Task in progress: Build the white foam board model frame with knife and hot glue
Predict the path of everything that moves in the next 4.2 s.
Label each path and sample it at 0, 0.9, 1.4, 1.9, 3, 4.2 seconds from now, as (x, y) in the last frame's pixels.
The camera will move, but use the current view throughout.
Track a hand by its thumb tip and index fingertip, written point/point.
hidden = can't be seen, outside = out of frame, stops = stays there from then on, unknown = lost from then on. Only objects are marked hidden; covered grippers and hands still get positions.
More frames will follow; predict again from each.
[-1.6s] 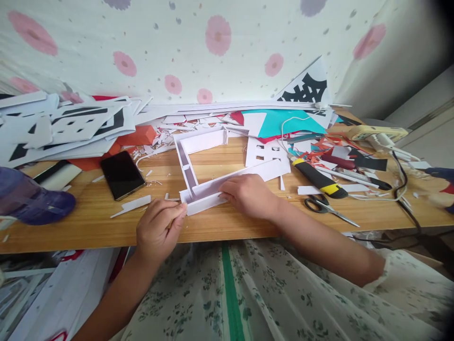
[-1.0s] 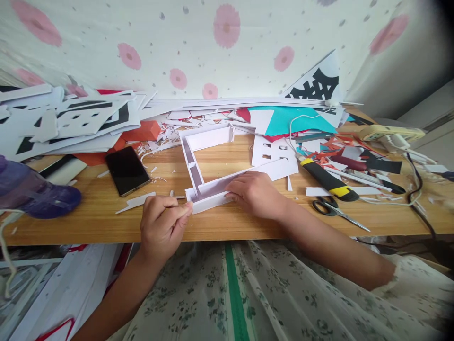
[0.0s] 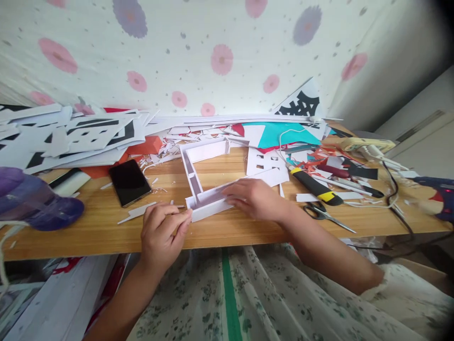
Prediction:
white foam board model frame: (215, 179) (218, 173) (220, 174) (221, 179) (206, 171) (207, 167)
left hand: (185, 217)/(192, 215) (230, 198)/(230, 197) (229, 200)/(234, 194) (203, 211)/(206, 196) (183, 209)/(180, 202) (180, 201)/(184, 208)
right hand: (230, 201)/(223, 197) (255, 195)/(249, 194) (253, 195)/(249, 193) (259, 199)/(255, 196) (225, 198)/(223, 199) (228, 199)/(220, 203)

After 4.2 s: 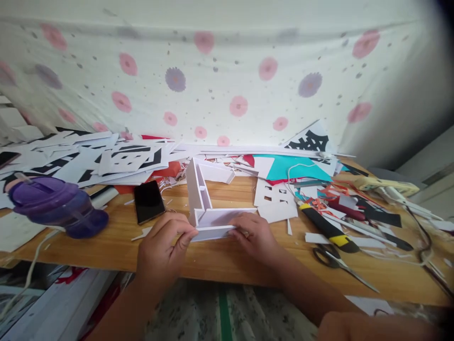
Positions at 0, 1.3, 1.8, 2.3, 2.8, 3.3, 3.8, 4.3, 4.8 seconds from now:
left hand: (193, 228)/(195, 236) (173, 245)/(172, 251) (197, 250)/(195, 243) (198, 243)/(197, 249) (194, 242)/(194, 249) (194, 243)/(198, 244) (189, 244)/(195, 249) (194, 242)/(197, 250) (182, 248)/(187, 253)
right hand: (235, 231)/(227, 234) (233, 248)/(227, 232) unknown

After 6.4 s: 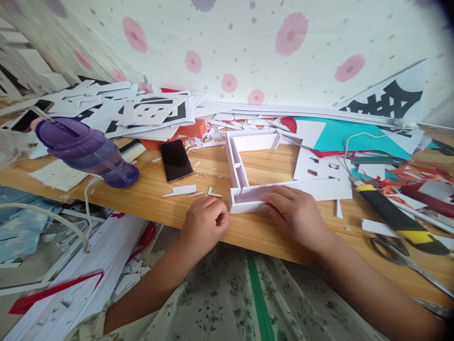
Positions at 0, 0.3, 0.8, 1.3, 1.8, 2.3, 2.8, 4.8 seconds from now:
left hand: (218, 212)/(221, 220) (223, 212)/(224, 216) (226, 210)/(226, 214) (213, 200)/(217, 204) (224, 209)/(228, 218) (215, 202)/(218, 202) (254, 250)/(242, 254) (238, 234)/(243, 236)
right hand: (264, 201)/(261, 204) (264, 202)/(261, 203) (265, 201)/(261, 203) (264, 202)/(261, 203) (264, 202)/(261, 203) (264, 201)/(259, 202) (252, 270)/(238, 258) (354, 275)/(355, 285)

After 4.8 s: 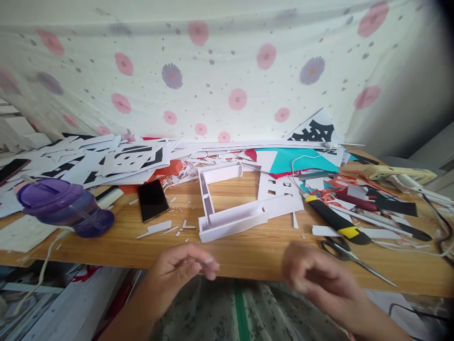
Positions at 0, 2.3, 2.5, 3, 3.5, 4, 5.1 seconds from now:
black smartphone: (152, 200) (169, 181) (170, 183) (156, 193) (201, 194) (232, 198) (280, 214)
left hand: (198, 258)/(206, 261) (182, 195)/(169, 176) (189, 206)/(168, 179) (166, 213)/(152, 192) (168, 205)/(193, 190) (210, 204)/(226, 192) (263, 215)/(271, 204)

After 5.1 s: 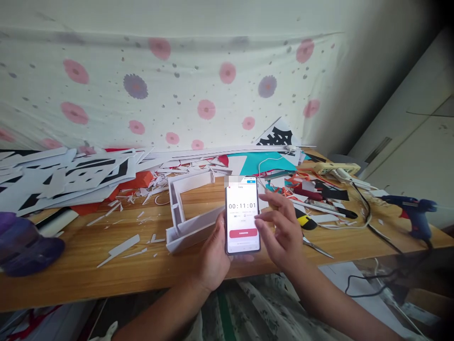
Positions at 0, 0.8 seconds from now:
left hand: (222, 218)/(235, 206) (232, 218)/(242, 208)
right hand: (257, 219)/(255, 215) (256, 215)/(255, 205)

